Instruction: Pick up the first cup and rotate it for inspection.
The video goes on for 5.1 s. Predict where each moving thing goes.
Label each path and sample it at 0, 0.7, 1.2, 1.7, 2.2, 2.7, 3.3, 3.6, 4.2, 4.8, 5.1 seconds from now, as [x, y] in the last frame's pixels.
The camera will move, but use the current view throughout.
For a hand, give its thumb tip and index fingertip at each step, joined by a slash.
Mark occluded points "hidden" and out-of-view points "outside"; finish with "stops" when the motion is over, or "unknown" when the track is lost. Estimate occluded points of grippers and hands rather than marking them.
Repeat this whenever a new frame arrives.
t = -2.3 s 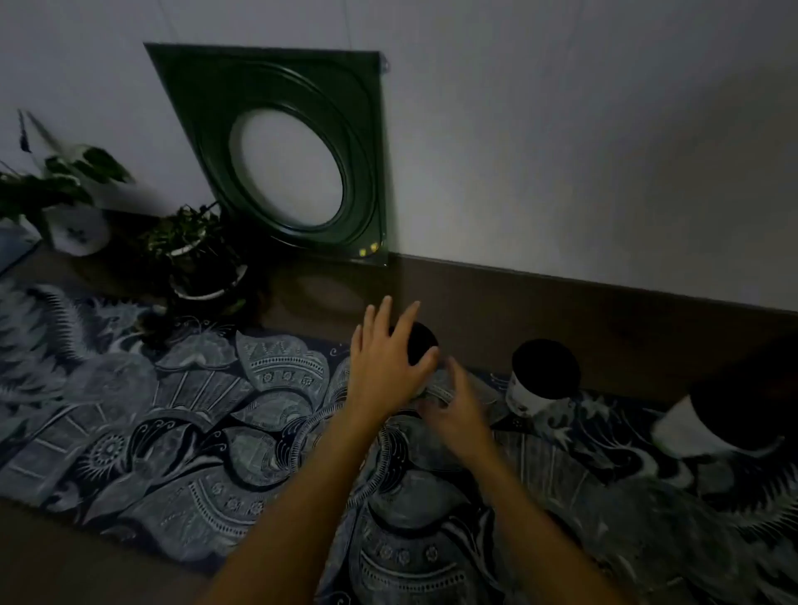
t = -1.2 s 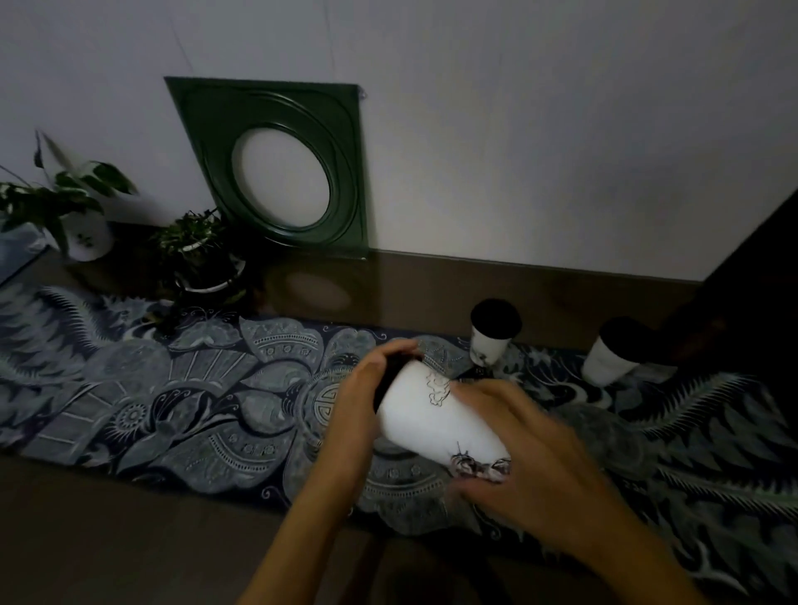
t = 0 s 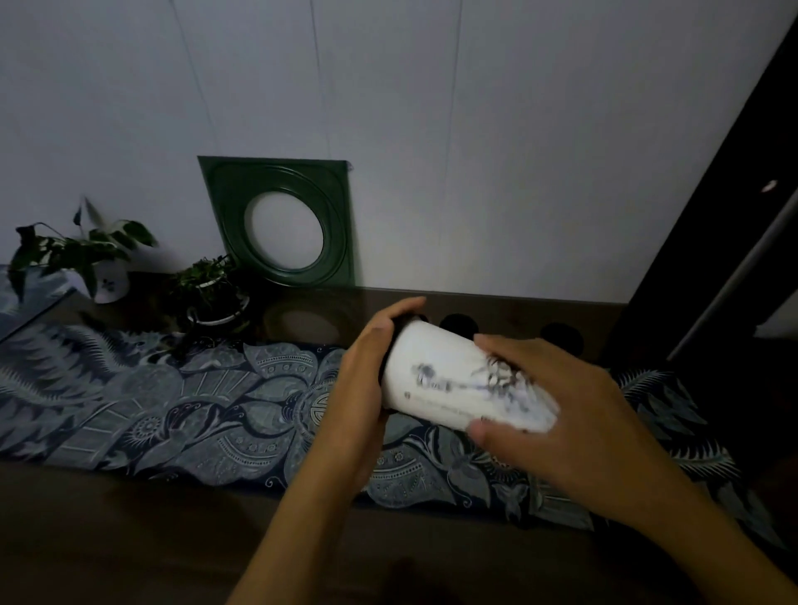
white printed paper cup with black lid: [464, 380] [467, 382] [444, 373] [420, 373] [434, 381] [442, 388] [438, 394] [435, 391] [438, 393] [448, 402] [444, 406]
left hand: [389, 317]/[429, 303] [381, 324]/[421, 305] [344, 304]/[387, 282] [331, 288]/[375, 265] [337, 282]/[390, 267] [343, 282]/[393, 265] [345, 286]/[399, 273] [356, 290]/[402, 283] [351, 289]/[400, 285] [344, 298]/[396, 287] [338, 297]/[389, 284]
right hand: [478, 421]/[475, 343] [503, 370]/[479, 360] [468, 384]/[456, 347] [471, 392]/[447, 353] [451, 425]/[445, 369] [449, 418]/[453, 342] [509, 434]/[459, 366] [430, 504]/[453, 345] [435, 505]/[456, 350] [456, 516]/[475, 356] [475, 526]/[464, 369]

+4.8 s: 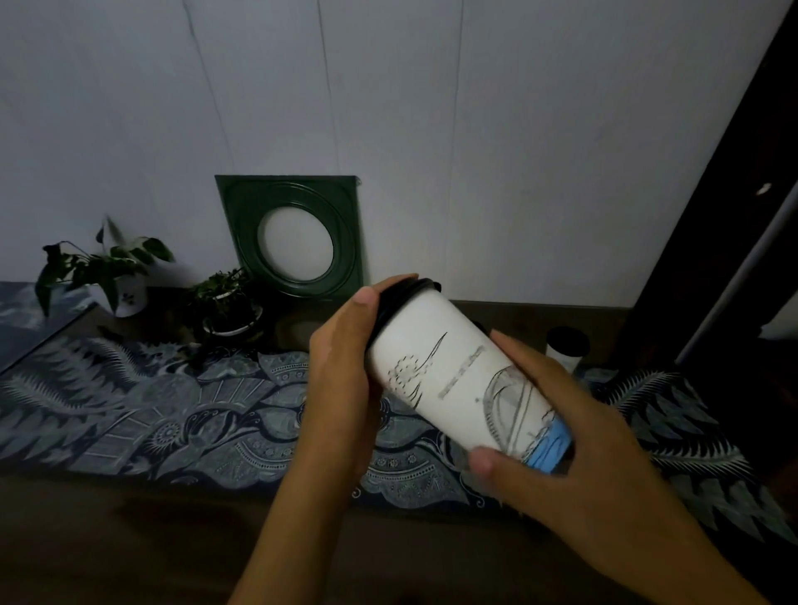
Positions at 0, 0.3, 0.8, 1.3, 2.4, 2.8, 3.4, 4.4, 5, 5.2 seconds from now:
white printed paper cup with black lid: [464, 377] [460, 380] [457, 379] [448, 377] [443, 381] [457, 376] [472, 393] [476, 393] [475, 391] [467, 393]
left hand: [369, 289]/[414, 278] [363, 287]/[407, 277] [365, 286]/[410, 275] [356, 281]/[403, 274] [346, 287]/[395, 274] [353, 286]/[402, 278] [364, 288]/[416, 281] [374, 297]/[422, 287] stops
right hand: [474, 470]/[487, 335] [493, 467]/[477, 347] [506, 437]/[471, 354] [518, 419]/[471, 360] [502, 435]/[466, 356] [480, 433]/[471, 349] [492, 430]/[490, 356] [488, 494]/[497, 351] [482, 484]/[491, 348] [543, 434]/[477, 374]

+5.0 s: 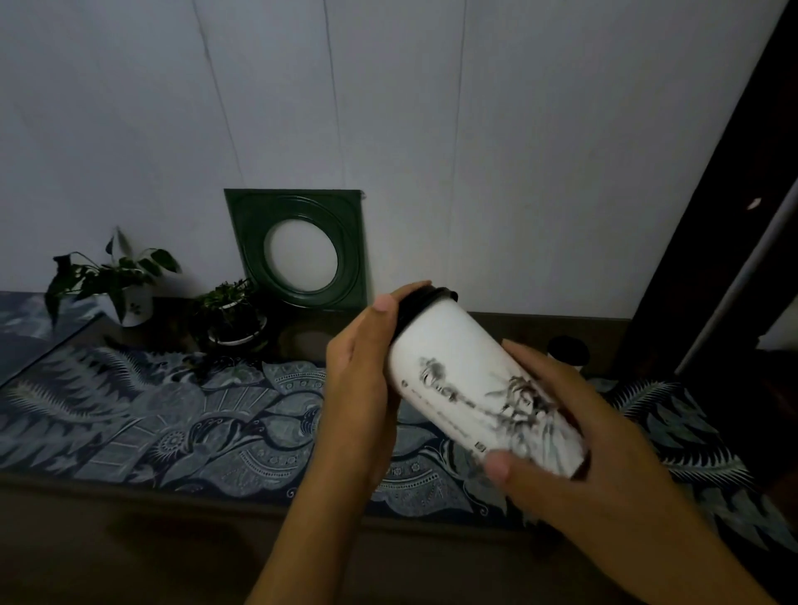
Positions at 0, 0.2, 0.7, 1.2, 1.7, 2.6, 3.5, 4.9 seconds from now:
white printed paper cup with black lid: [483, 385] [476, 387] [465, 377] [464, 369] [464, 375] [483, 356] [487, 354] [492, 355]
left hand: [389, 296]/[430, 288] [384, 296]/[427, 288] [381, 290]/[422, 283] [376, 291]/[415, 285] [372, 297]/[413, 286] [389, 314]/[437, 307] [407, 319]/[424, 281] [433, 353]/[491, 358]
right hand: [492, 467]/[497, 346] [547, 416]/[484, 370] [531, 401]/[480, 361] [522, 414]/[481, 352] [486, 392]/[480, 328] [495, 335]/[518, 298] [546, 335]/[532, 326] [475, 309]/[488, 266]

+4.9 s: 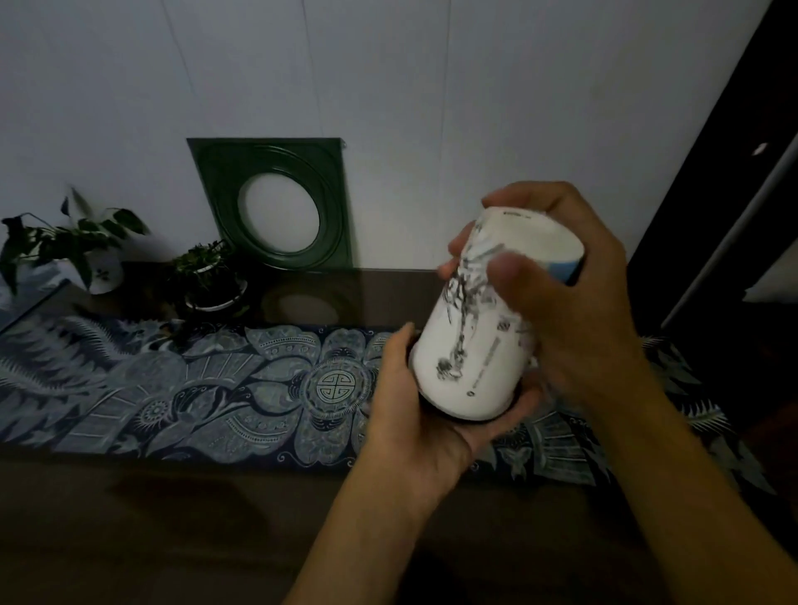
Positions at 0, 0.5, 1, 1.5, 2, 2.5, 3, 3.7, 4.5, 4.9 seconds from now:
white printed paper cup with black lid: [493, 317] [478, 312] [474, 286] [477, 281] [478, 294] [480, 296] [477, 312] [474, 326] [418, 369] [391, 464]
left hand: [425, 316]/[489, 319] [411, 305]/[483, 316] [399, 289]/[472, 300] [404, 280]/[482, 300] [414, 282]/[491, 308] [412, 293]/[486, 313] [415, 309]/[459, 306] [448, 360]/[427, 313] [353, 385]/[384, 375] [352, 469]/[366, 465]
right hand: [477, 263]/[489, 212] [462, 229]/[474, 188] [466, 201]/[471, 151] [488, 195]/[483, 160] [486, 228]/[476, 168] [499, 238]/[490, 190] [500, 243]/[500, 221] [502, 261]/[497, 245] [423, 414]/[444, 346] [411, 460]/[404, 456]

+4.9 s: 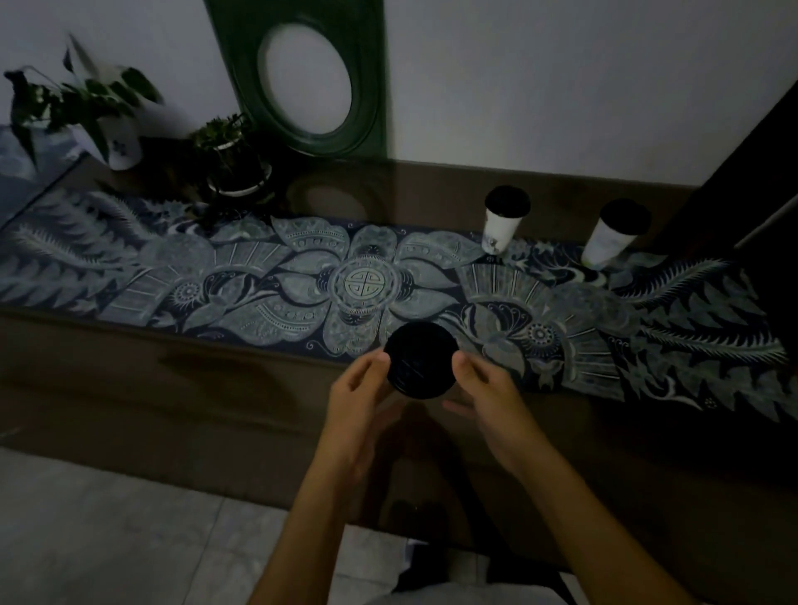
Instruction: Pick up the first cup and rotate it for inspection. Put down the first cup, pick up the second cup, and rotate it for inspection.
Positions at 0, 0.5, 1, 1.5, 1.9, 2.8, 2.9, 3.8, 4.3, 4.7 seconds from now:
white printed paper cup with black lid: [420, 362] [412, 404] stops
white printed paper cup with black lid: [504, 220] [504, 220] [504, 220] [504, 220] [504, 220] [512, 206] [514, 199] [548, 249] [560, 267] [585, 284]
left hand: [384, 361]/[398, 360] [383, 395]/[392, 396] [384, 399]/[387, 389] [444, 311]/[421, 264] [500, 234]/[483, 197] [514, 182]/[507, 176] [496, 162]/[504, 163] [466, 193]/[506, 196] [476, 192]/[521, 192] [488, 209]/[526, 226]
right hand: [449, 358]/[437, 355] [435, 393]/[427, 395] [435, 393]/[428, 390] [490, 317]/[525, 276] [521, 249]/[560, 222] [496, 238]/[510, 208] [506, 231]/[520, 194] [553, 309]/[551, 196] [570, 346]/[564, 224] [603, 334]/[584, 240]

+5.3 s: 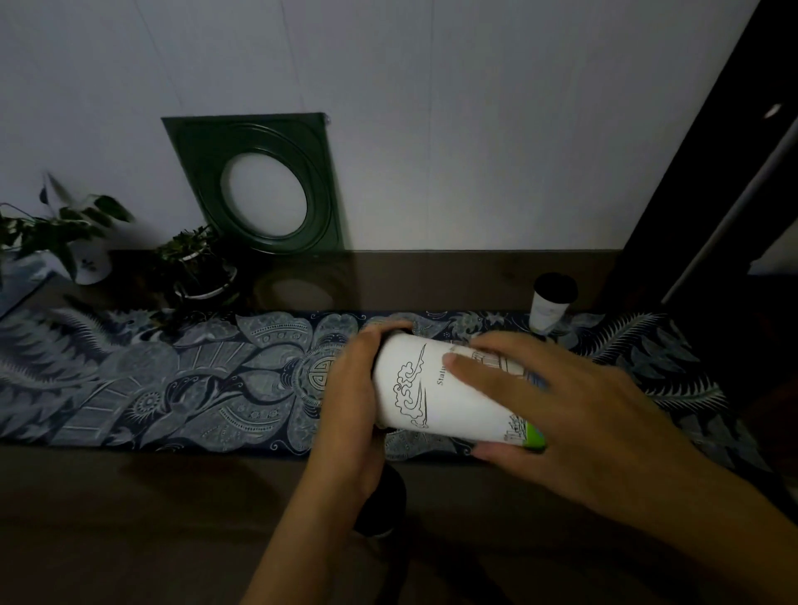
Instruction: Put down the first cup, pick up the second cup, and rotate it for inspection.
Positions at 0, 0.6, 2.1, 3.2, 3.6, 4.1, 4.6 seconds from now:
white printed paper cup with black lid: [456, 392] [454, 395] [438, 392] [441, 402] [445, 410] [443, 435] [447, 443]
left hand: [386, 327]/[420, 329] [378, 330]/[416, 323] [372, 328]/[406, 328] [361, 332]/[399, 324] [366, 346]/[402, 335] [361, 358]/[404, 353] [372, 373]/[413, 368]
right hand: [480, 459]/[453, 357] [475, 465]/[454, 358] [469, 455]/[444, 356] [469, 470]/[444, 368] [473, 437]/[456, 365] [469, 450]/[455, 389] [449, 520]/[453, 384]

